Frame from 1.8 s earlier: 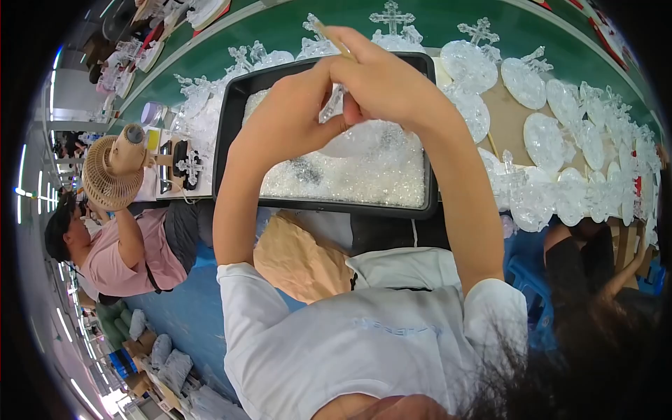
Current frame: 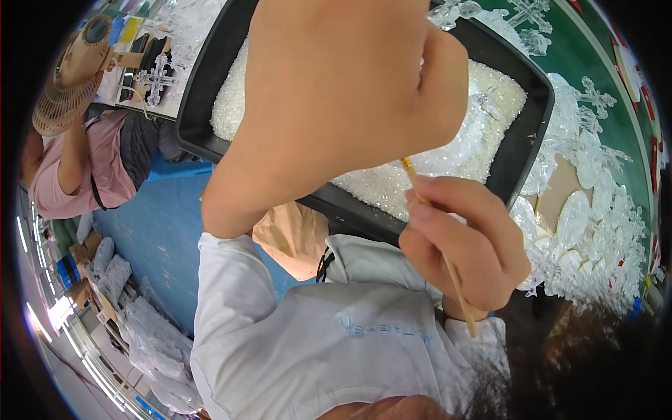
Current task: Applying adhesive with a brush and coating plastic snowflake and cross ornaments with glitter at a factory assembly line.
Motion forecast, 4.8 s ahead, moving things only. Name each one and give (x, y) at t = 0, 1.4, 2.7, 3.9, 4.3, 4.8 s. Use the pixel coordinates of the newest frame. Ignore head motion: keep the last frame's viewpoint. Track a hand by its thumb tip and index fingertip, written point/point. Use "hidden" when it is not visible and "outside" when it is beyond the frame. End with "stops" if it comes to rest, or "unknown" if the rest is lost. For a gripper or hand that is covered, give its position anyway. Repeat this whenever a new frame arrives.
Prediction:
thin wooden brush with gold ferrule: (441, 250) (445, 232) (514, 252) (489, 240) (465, 230) (476, 219)
clear plastic cross ornament on round white base: hidden (435, 78) (458, 38) (491, 112) (507, 115) (501, 124)
right hand: (414, 226)/(428, 206) (418, 226)/(440, 217) (493, 250)/(521, 263) (454, 223)/(490, 230) (443, 214)/(466, 218) (449, 218)/(483, 201)

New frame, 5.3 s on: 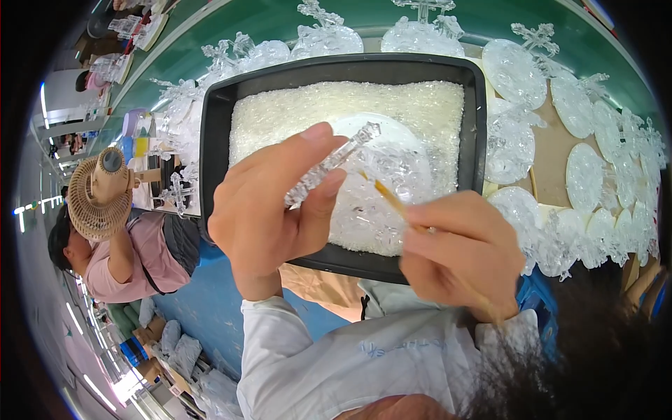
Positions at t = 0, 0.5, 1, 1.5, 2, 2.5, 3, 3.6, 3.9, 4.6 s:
thin wooden brush with gold ferrule: (422, 233) (445, 239) (437, 238) (452, 258) (449, 262) (431, 263) (465, 253) (454, 260) (459, 265) (438, 273)
clear plastic cross ornament on round white base: (373, 174) (355, 170) (359, 171) (360, 169) (356, 166) (357, 167) (353, 164) (343, 161) (342, 160) (330, 158)
left hand: (340, 162)/(302, 116) (315, 142)/(276, 92) (327, 150)/(293, 105) (313, 150)/(270, 99) (308, 150)/(262, 103) (314, 153)/(275, 117) (306, 151)/(263, 115) (278, 147)/(224, 105) (267, 133)/(213, 100) (261, 105)/(220, 76)
right hand: (409, 240)/(418, 232) (424, 224)/(425, 219) (423, 223)/(419, 225) (425, 240)/(429, 242) (422, 252)/(423, 254) (417, 255)/(412, 261) (434, 257)/(440, 251) (433, 262)/(433, 260) (430, 262)/(432, 260) (416, 261)/(418, 263)

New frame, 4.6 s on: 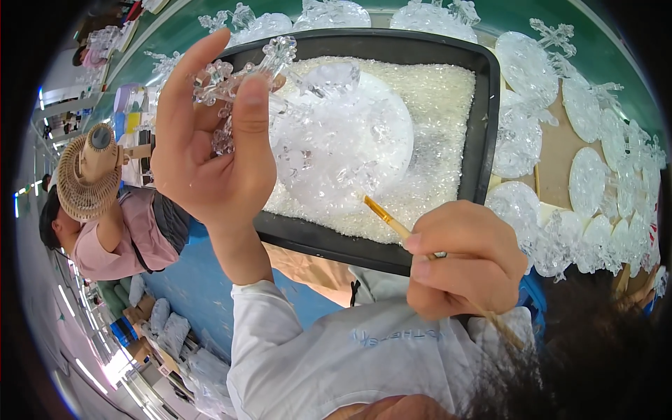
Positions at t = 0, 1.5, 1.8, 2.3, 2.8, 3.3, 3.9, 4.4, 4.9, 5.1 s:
thin wooden brush with gold ferrule: (441, 269) (416, 271) (436, 266) (447, 254) (470, 240) (471, 243) (468, 252) (458, 254) (439, 244) (432, 244)
clear plastic cross ornament on round white base: (330, 134) (328, 131) (329, 130) (328, 132) (329, 133) (322, 142) (311, 152) (316, 143) (308, 129) (294, 125)
left hand: (254, 71)/(210, 39) (257, 69)/(219, 36) (259, 67)/(221, 32) (257, 71)/(217, 38) (255, 86)/(207, 55) (240, 97)/(198, 69) (202, 117)/(160, 87) (238, 113)/(186, 84) (296, 133)/(247, 92) (308, 149)/(260, 96)
right hand: (417, 253)/(421, 258) (390, 270)/(394, 265) (410, 252)/(411, 252) (428, 244)/(435, 246) (449, 228)/(453, 228) (441, 232)/(451, 237) (435, 242)/(455, 250) (431, 245)/(443, 250) (410, 242)/(413, 237) (418, 232)/(413, 235)

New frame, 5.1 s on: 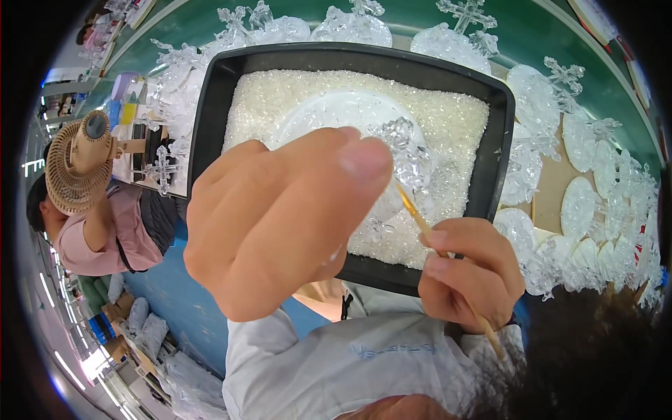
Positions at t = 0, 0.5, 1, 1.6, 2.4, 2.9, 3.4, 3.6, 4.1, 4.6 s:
thin wooden brush with gold ferrule: (449, 268) (447, 275) (447, 278) (444, 278) (477, 317) (521, 349) (534, 347) (537, 343) (527, 330) (487, 262)
clear plastic cross ornament on round white base: (362, 153) (363, 153) (377, 162) (375, 167) (333, 1) outside (530, 5) stops
clear plastic cross ornament on round white base: (538, 98) (538, 98) (538, 98) (538, 98) (538, 98) (538, 98) (539, 99) (547, 88) (496, 105) (375, 161)
left hand: (360, 176)/(334, 117) (351, 178)/(347, 124) (362, 158)/(356, 104) (335, 155)/(327, 112) unknown
right hand: (433, 256)/(436, 261) (427, 261)/(433, 263) (424, 272)/(432, 273) (414, 278)/(425, 273) (448, 312)/(467, 325) (514, 353)/(519, 343) (525, 338)/(546, 339) (531, 332)/(549, 327) (510, 317)/(529, 322) (455, 245)/(483, 245)

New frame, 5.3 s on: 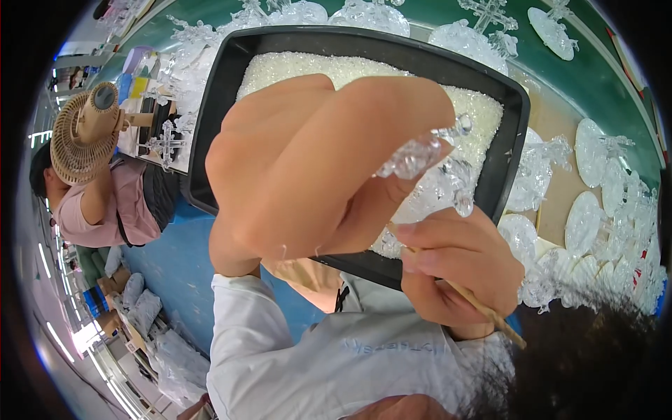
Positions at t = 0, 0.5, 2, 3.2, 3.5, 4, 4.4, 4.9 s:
thin wooden brush with gold ferrule: (454, 283) (468, 274) (477, 272) (463, 274) (467, 274) (468, 275) (471, 276) (457, 278)
left hand: (392, 136)/(395, 106) (418, 127)/(410, 99) (424, 118)/(407, 93) (423, 112)/(409, 87) (418, 110)/(404, 85) (421, 108)/(405, 83) (420, 112)/(405, 83) (424, 114)/(408, 89)
right hand: (419, 253)/(429, 252) (427, 242)/(434, 246) (443, 238)/(451, 246) (438, 239)/(440, 246) (435, 239)/(441, 246) (436, 241)/(447, 248) (426, 247)/(441, 251) (426, 246)/(435, 257)

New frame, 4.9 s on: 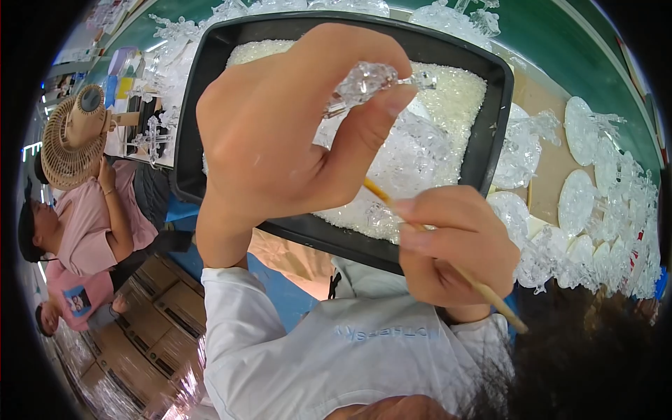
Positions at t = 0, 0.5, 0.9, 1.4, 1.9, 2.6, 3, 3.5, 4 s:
thin wooden brush with gold ferrule: (445, 254) (463, 256) (457, 256) (467, 243) (446, 231) (458, 247) (458, 263) (461, 263) (462, 273)
left hand: (398, 83)/(380, 60) (386, 81)/(369, 63) (388, 83)/(371, 61) (383, 87)/(365, 67) (393, 90)/(372, 70) (392, 88)/(371, 69) (395, 90)/(370, 75) (401, 103)/(375, 81) (396, 93)/(373, 79)
right hand: (412, 222)/(420, 232) (424, 223)/(437, 230) (415, 226)/(431, 230) (440, 221)/(455, 222) (422, 211)/(429, 206) (436, 227)/(448, 225) (435, 245)/(446, 241) (419, 247)/(442, 243) (434, 253)/(445, 251)

